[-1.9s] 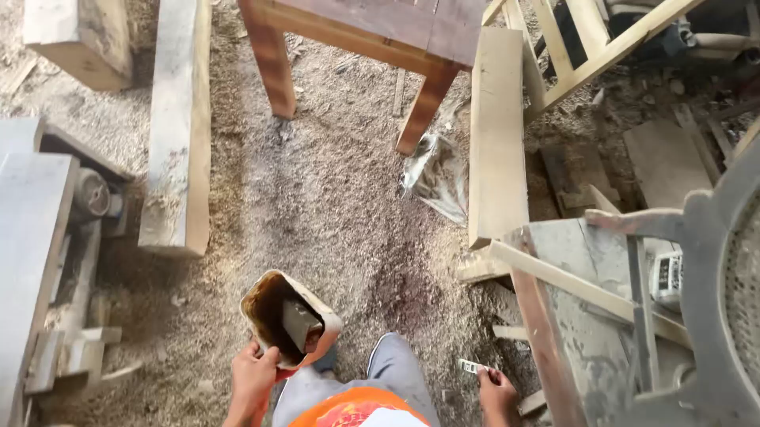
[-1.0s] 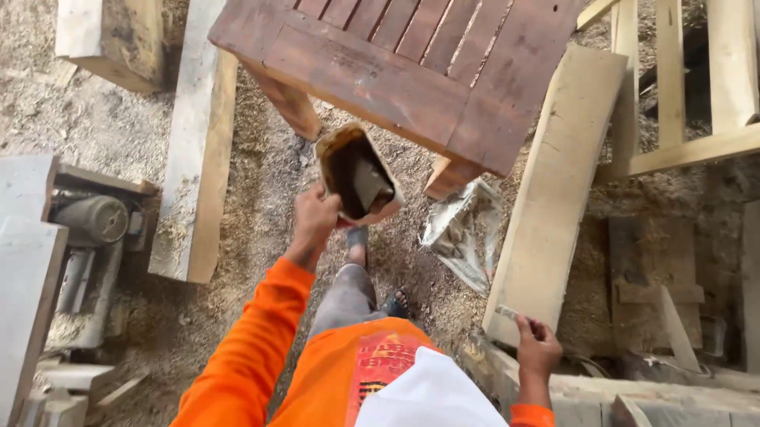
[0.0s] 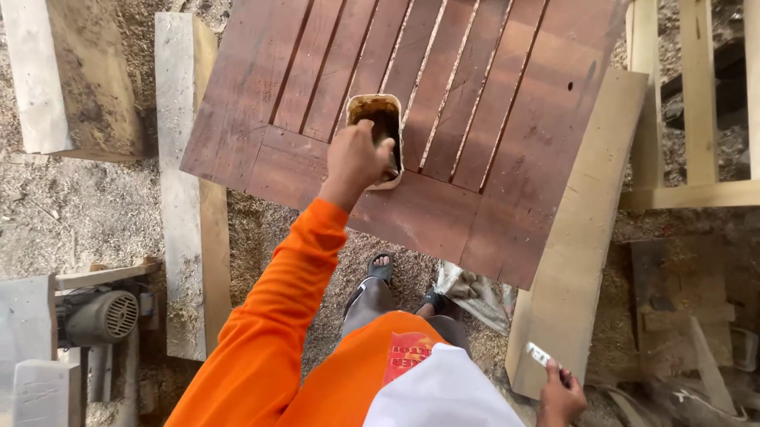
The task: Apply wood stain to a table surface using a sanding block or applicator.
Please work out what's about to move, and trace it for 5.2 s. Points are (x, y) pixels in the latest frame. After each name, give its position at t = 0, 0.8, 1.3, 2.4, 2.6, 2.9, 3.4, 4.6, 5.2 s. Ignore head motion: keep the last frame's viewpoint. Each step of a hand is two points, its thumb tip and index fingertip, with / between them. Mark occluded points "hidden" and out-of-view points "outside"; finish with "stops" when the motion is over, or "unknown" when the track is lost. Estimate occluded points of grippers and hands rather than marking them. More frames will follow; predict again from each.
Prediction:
dark rectangular sharpening stone: (381, 133) (471, 209) (481, 200) stops
small shiny metal blade: (543, 358) (564, 306) (510, 238) (502, 228) (502, 219) (481, 224) (484, 237) hidden hidden
left hand: (380, 131)/(368, 115) (472, 239)/(453, 199) (463, 224)/(434, 197) (500, 220)/(491, 229) (457, 201)/(452, 203) (456, 232)/(431, 205) (471, 238)/(447, 203) (452, 237)/(420, 199) (462, 245)/(433, 206)
right hand: (553, 359)/(556, 366) (572, 308)/(577, 313) (508, 249)/(521, 239) (492, 225)/(491, 224) (504, 220)/(511, 219) (482, 245)/(481, 223) (485, 251)/(485, 227) (467, 246)/(471, 221) (493, 209)/(497, 190)

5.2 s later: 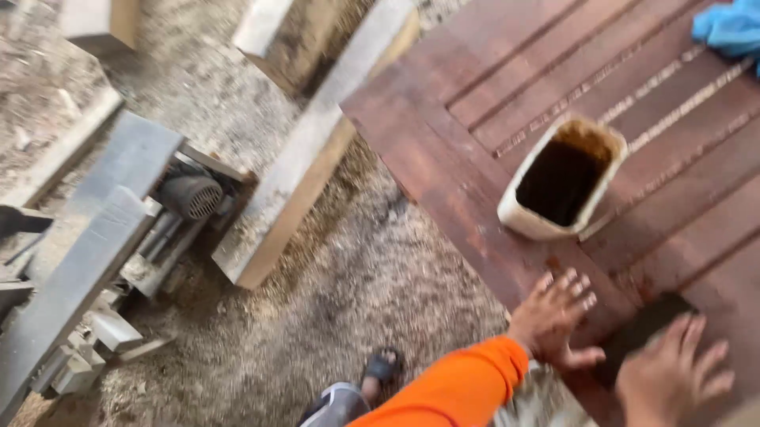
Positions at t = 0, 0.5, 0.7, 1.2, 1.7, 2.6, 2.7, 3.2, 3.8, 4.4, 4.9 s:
left hand: (599, 357)/(589, 291) (605, 348)/(597, 290) (606, 338)/(597, 280) (611, 335)/(604, 274) (615, 338)/(610, 278) (618, 335)/(613, 275) (614, 341)/(607, 281) (618, 331)/(606, 272) (621, 331)/(608, 270) (624, 349)/(617, 283) (631, 288)/(629, 238)
right hand: (657, 344)/(679, 329) (681, 326)/(705, 298) (607, 368)/(625, 338) (648, 346)/(668, 311) (696, 315)/(713, 278) (696, 316)/(712, 274) (678, 316)/(705, 289) (646, 335)/(678, 303) (635, 345)/(667, 320) (665, 316)/(697, 293) (680, 283)/(735, 253)

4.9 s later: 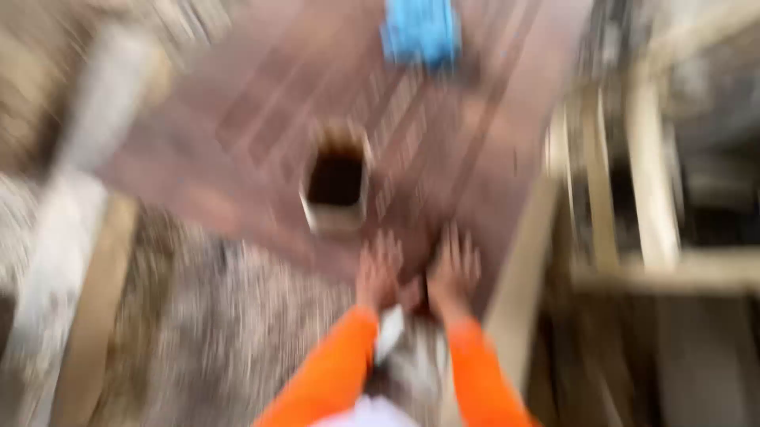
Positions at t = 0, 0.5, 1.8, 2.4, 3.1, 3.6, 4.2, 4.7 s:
left hand: (413, 276)/(396, 241) (428, 333)/(408, 290) (423, 329)/(400, 292) (422, 320)/(399, 283) (423, 324)/(400, 284) (422, 320)/(399, 279) (419, 316)/(396, 277) (411, 310)/(393, 276)
right hand: (432, 261)/(447, 230) (450, 293)/(457, 267) (450, 276)/(453, 250) (439, 314)/(440, 288) (454, 289)/(453, 260) (453, 266)/(457, 241) (433, 321)/(439, 294) (426, 353)/(431, 321)

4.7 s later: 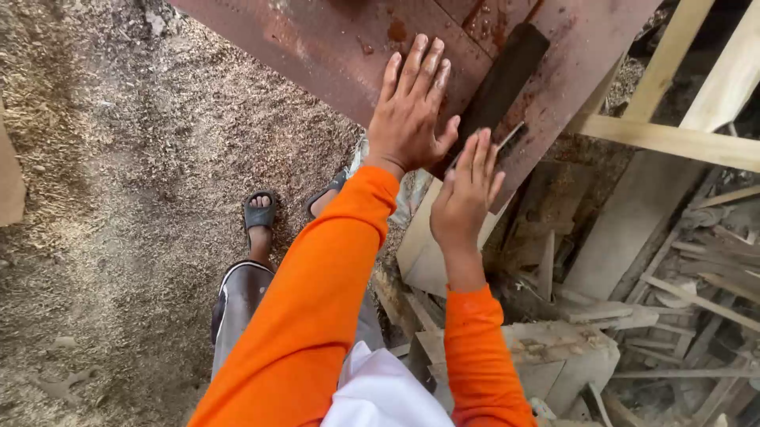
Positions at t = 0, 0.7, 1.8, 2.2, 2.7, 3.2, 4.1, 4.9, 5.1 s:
left hand: (455, 117)/(443, 57) (454, 121)/(447, 63) (449, 115)/(443, 57) (445, 114)/(441, 56) (447, 112)/(445, 54) (450, 108)/(449, 51) (442, 110)/(439, 51) (460, 95)/(463, 37) (445, 66)/outside
right hand: (455, 172)/(475, 135) (524, 66)/(553, 24) (461, 155)/(488, 118) (452, 170)/(475, 136) (473, 139)/(500, 103) (489, 120)/(519, 82) (469, 137)/(491, 93) (474, 121)/(501, 79) (503, 62)/(534, 22)

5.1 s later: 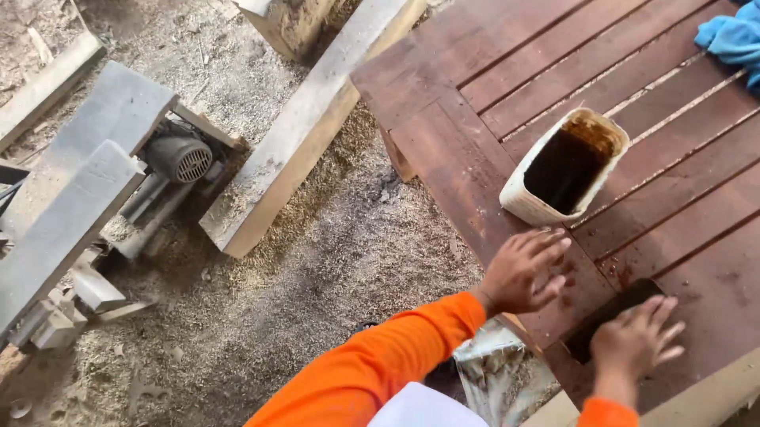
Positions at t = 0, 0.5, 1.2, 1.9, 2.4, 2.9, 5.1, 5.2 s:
left hand: (561, 282)/(567, 243) (561, 203)/(552, 200) (642, 338)/(617, 336) (550, 303)/(550, 269) stops
right hand: (622, 316)/(653, 300) (607, 322)/(634, 303) (577, 338)/(608, 319) (581, 378)/(602, 354) (590, 372)/(609, 347) (617, 353)/(638, 331) (610, 343)/(612, 356) (604, 342)/(611, 358)

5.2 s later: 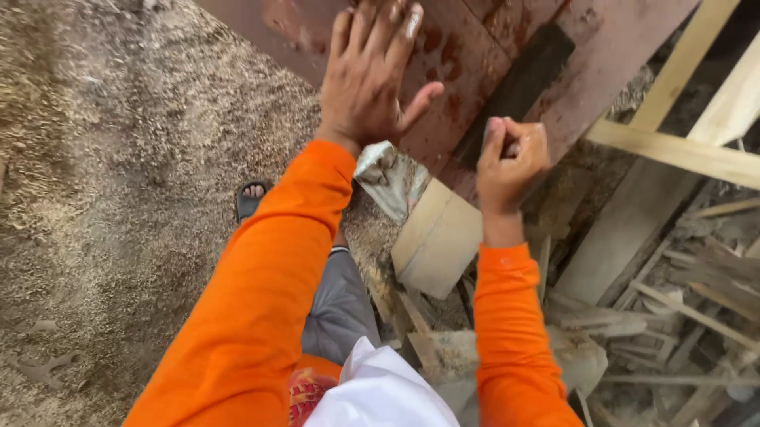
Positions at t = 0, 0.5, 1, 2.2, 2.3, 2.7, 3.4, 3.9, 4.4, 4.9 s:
small shiny metal blade: hidden (523, 78) (565, 51) (588, 29) (603, 43) hidden hidden hidden hidden hidden
left hand: (435, 80)/(408, 5) (438, 79)/(414, 2) (440, 74)/outside (439, 74)/outside (437, 73)/outside (441, 74)/outside (435, 82)/(412, 2) (434, 88)/(409, 10) (435, 86)/(411, 11) (438, 79)/(414, 1)
right hand: (507, 104)/(513, 120) (540, 67)/(540, 89) (560, 46)/(561, 75) (625, 1)/(622, 39) (618, 39)/(616, 55) (518, 110)/(541, 67) (494, 131)/(527, 93) (478, 156)/(511, 120) (487, 141)/(513, 105) (506, 103)/(537, 64)

